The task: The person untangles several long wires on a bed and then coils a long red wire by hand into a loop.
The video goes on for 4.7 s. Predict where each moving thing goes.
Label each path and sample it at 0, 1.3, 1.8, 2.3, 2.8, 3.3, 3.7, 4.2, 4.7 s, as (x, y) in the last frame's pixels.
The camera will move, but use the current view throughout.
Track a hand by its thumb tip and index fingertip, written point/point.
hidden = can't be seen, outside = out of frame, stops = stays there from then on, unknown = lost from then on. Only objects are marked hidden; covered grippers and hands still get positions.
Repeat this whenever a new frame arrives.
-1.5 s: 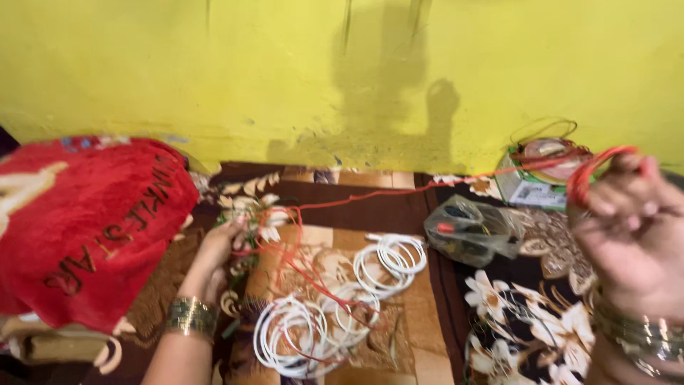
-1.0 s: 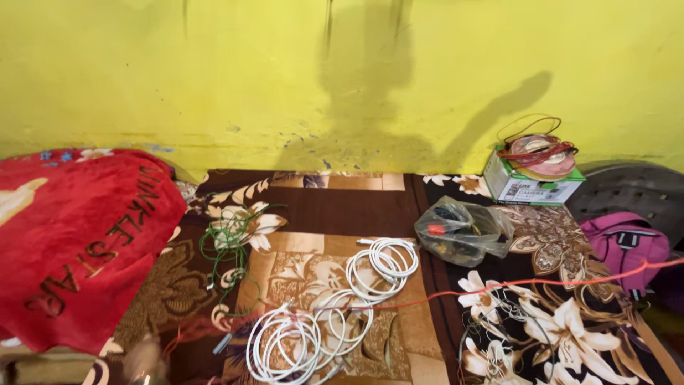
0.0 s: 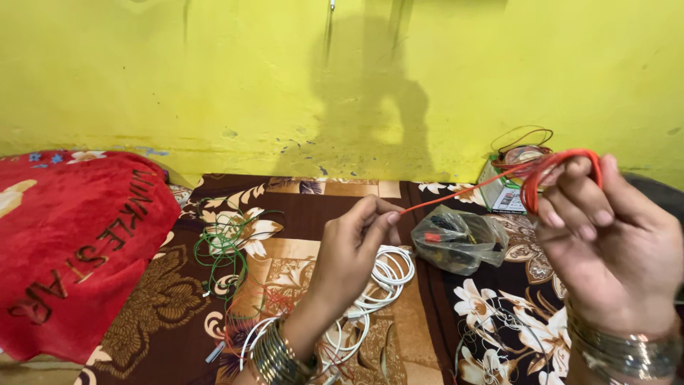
long red wire: (540, 176) (417, 279) (398, 261) (404, 275) (400, 269) (388, 310) (375, 315) (400, 324) (402, 318)
left hand: (391, 215)/(398, 219) (304, 234)/(306, 237) (380, 293)/(374, 291) (364, 280)/(361, 270) (381, 286)/(381, 289) (367, 267)/(360, 270) (362, 254)/(350, 258) (384, 290)/(382, 274) (391, 302)/(393, 295)
right hand: (618, 154)/(586, 175) (444, 262)/(425, 284) (406, 269)/(392, 252) (399, 288)/(395, 276) (384, 294)/(389, 288) (388, 321)/(380, 319) (388, 314)/(372, 332) (420, 310)/(406, 333) (424, 305)/(406, 326)

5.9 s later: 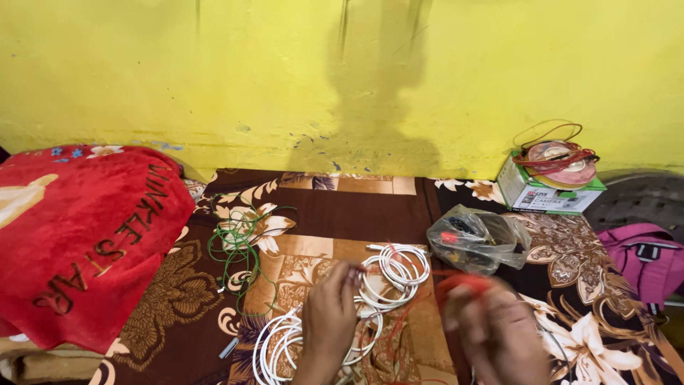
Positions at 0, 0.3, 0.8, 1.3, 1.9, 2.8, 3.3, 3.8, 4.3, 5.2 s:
long red wire: (464, 284) (516, 235) (422, 277) (409, 289) (426, 275) (459, 257) (472, 222) (461, 210) (447, 230) (445, 231)
left hand: (352, 274)/(366, 273) (401, 328)/(410, 325) (367, 272)/(373, 277) (375, 285)/(383, 281) (383, 305)/(381, 298) (371, 328)/(380, 292) (432, 291)/(412, 254) (433, 253)/(427, 238) (413, 245)/(414, 242) (365, 223)/(372, 239)
right hand: (498, 291)/(463, 288) (532, 249)/(521, 219) (419, 302)/(419, 278) (407, 313)/(397, 283) (416, 297)/(412, 272) (446, 276)/(449, 250) (455, 233)/(466, 223) (444, 231)/(452, 211) (425, 246)/(432, 233) (430, 258)/(440, 234)

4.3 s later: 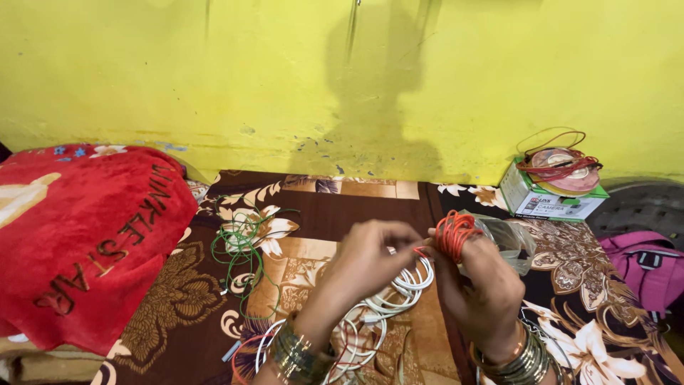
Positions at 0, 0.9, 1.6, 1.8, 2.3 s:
long red wire: (454, 233) (452, 234) (458, 212) (504, 189) (416, 259)
left hand: (419, 248)/(420, 244) (374, 224)/(380, 240) (425, 260)/(436, 260) (441, 296)/(453, 299) (387, 271)/(395, 263)
right hand: (432, 248)/(441, 235) (437, 260)/(447, 237) (482, 225)/(452, 209) (506, 202)/(499, 174) (410, 282)/(415, 271)

